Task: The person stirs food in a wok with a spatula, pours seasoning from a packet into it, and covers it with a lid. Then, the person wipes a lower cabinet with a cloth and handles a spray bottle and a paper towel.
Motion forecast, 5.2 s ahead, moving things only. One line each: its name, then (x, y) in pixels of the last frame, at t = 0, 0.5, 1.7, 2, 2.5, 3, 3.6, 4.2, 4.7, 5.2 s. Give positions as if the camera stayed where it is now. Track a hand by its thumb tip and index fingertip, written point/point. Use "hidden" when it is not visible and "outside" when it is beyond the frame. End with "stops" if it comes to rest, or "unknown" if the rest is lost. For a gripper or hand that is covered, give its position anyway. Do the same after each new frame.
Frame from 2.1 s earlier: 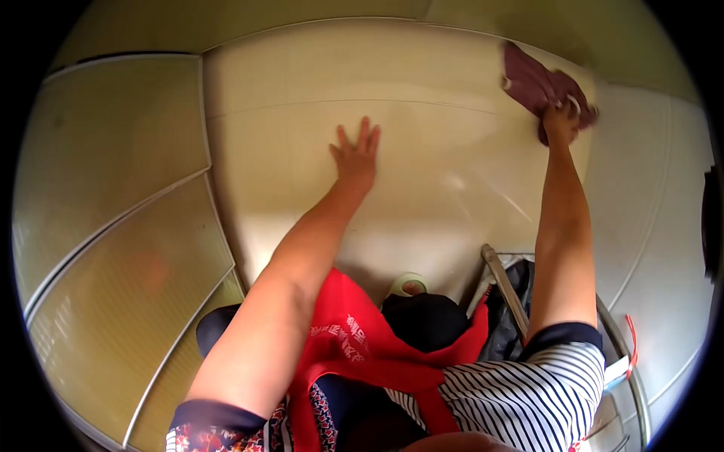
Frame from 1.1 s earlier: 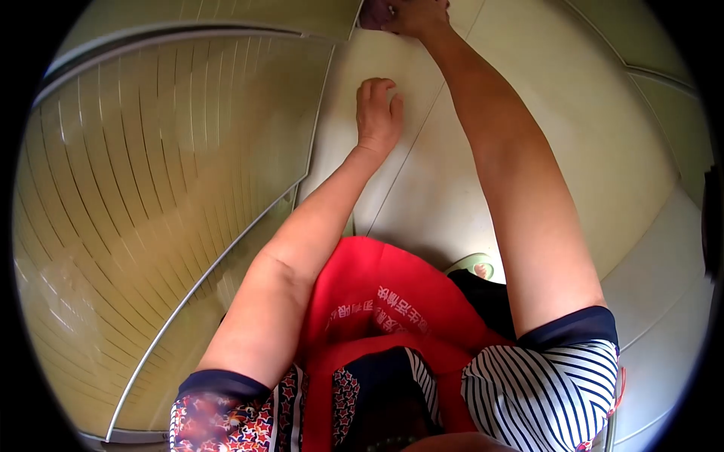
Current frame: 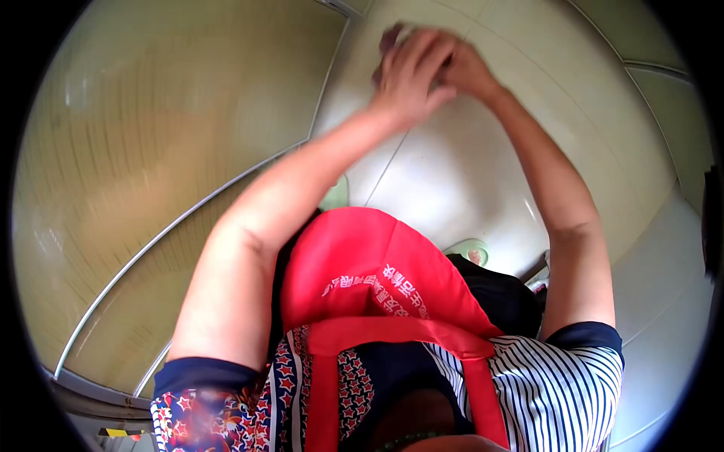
purple cloth: (396, 45) (426, 42) (480, 151) (433, 216) (571, 157) (453, 209) (568, 215) (460, 198) (466, 180) (413, 253)
left hand: (450, 88)/(448, 48) (423, 60)/(423, 39) (468, 153)/(475, 133) (421, 218)/(426, 201) (552, 166)/(564, 152) (430, 218)/(435, 210) (533, 220)/(551, 207) (458, 190)/(464, 183) (456, 167)/(465, 160) (384, 255)/(382, 250)
right hand: (423, 65)/(419, 45) (435, 62)/(426, 44) (488, 167)/(480, 154) (447, 226)/(436, 214) (572, 168)/(583, 152) (463, 230)/(456, 216) (547, 231)/(563, 220) (472, 213)/(478, 195) (480, 196)/(476, 171) (426, 278)/(430, 256)

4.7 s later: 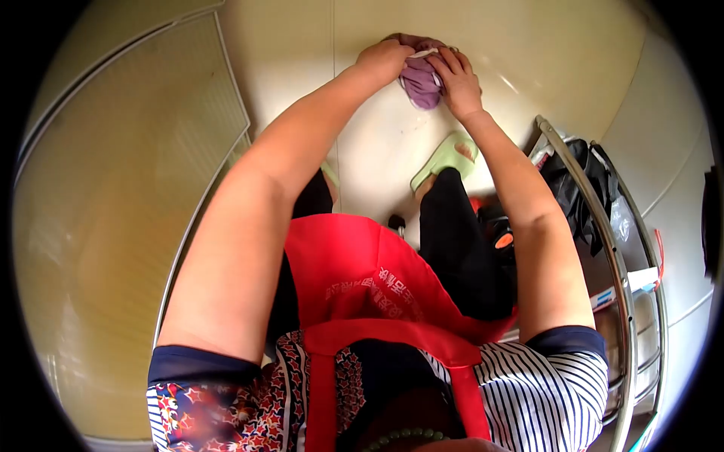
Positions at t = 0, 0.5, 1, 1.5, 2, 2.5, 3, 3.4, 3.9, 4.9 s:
purple cloth: (421, 73) (387, 169) (344, 349) outside outside outside outside (316, 437) (345, 405) (361, 387)
left hand: (403, 65)/(410, 54) (360, 184)/(357, 179) (320, 349)/(314, 332) outside outside outside outside (316, 441)/(313, 432) (334, 402)/(346, 399) (357, 383)/(359, 381)
right hand: (444, 83)/(427, 60) (413, 189)/(404, 165) (356, 365)/(356, 340) outside outside outside outside (305, 441)/(308, 430) (342, 412)/(345, 403) (368, 389)/(367, 386)

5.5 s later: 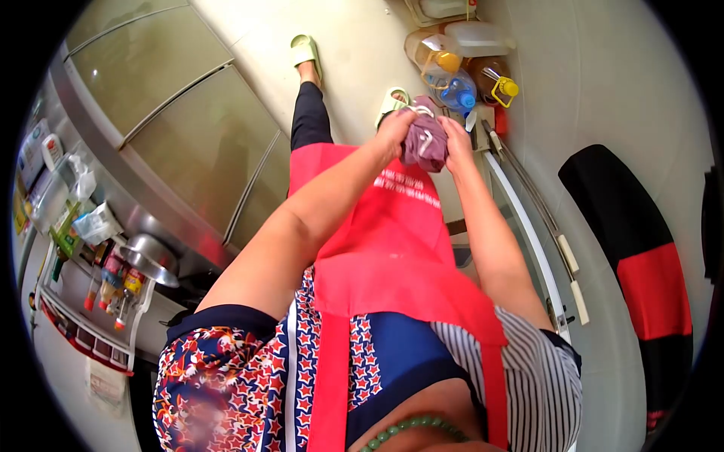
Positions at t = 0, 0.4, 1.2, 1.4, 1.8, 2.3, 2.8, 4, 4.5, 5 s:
purple cloth: (423, 136) (428, 128) (357, 104) (344, 109) (294, 152) (263, 213) (197, 265) (108, 197) (82, 202) (75, 193)
blue and white spray bottle: (471, 121) (472, 120) (415, 115) (393, 110) (308, 101) (212, 207) (160, 243) (84, 227) (86, 200) (87, 200)
left hand: (415, 112)/(421, 112) (433, 115)/(432, 112) (357, 94)/(356, 91) (341, 102)/(340, 96) (305, 135)/(274, 100) (227, 183)/(210, 159) (163, 249)/(158, 226) (91, 198)/(101, 187) (83, 195)/(82, 185) (93, 186)/(92, 178)
right hand: (443, 119)/(437, 116) (471, 117)/(481, 108) (430, 123)/(438, 120) (407, 118)/(414, 108) (314, 106)/(321, 86) (186, 248)/(185, 213) (165, 265)/(144, 220) (91, 238)/(73, 209) (91, 211)/(76, 189) (85, 204)/(75, 187)

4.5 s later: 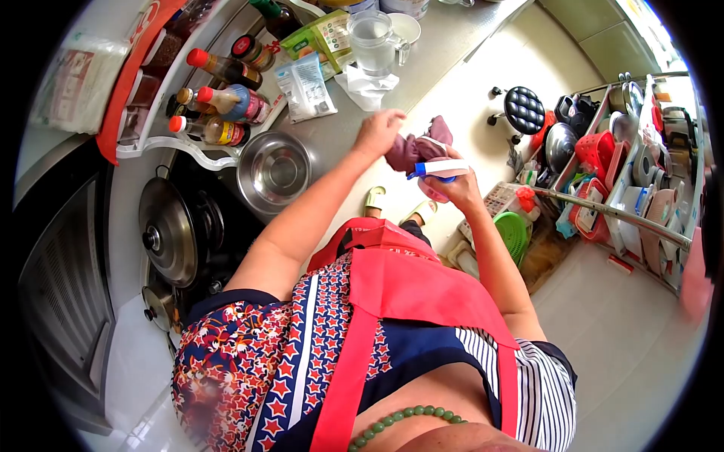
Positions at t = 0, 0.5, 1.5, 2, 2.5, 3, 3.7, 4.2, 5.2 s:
purple cloth: (419, 148) (434, 148) (437, 146) (463, 154) (512, 140) (547, 81) (577, 38) (583, 8) (595, 20)
blue and white spray bottle: (438, 180) (436, 180) (447, 175) (473, 182) (519, 169) (555, 104) (585, 49) (593, 19) (600, 29)
white paper towel: (366, 87) (371, 87) (373, 108) (387, 119) (453, 148) (512, 81) (557, 33) (575, 5) (579, 15)
left hand: (400, 120)/(405, 116) (368, 94)/(372, 89) (364, 100)/(364, 97) (379, 136)/(378, 131) (455, 127)/(454, 123) (512, 80)/(506, 71) (551, 30)/(553, 25) (577, 10)/(573, 8) (578, 12)/(576, 16)
right hand: (427, 182)/(434, 148) (432, 173)/(437, 147) (444, 169)/(449, 151) (471, 176)/(472, 152) (515, 161)/(517, 135) (551, 98)/(554, 84) (582, 45)/(580, 37) (592, 15)/(591, 14) (600, 27)/(600, 26)

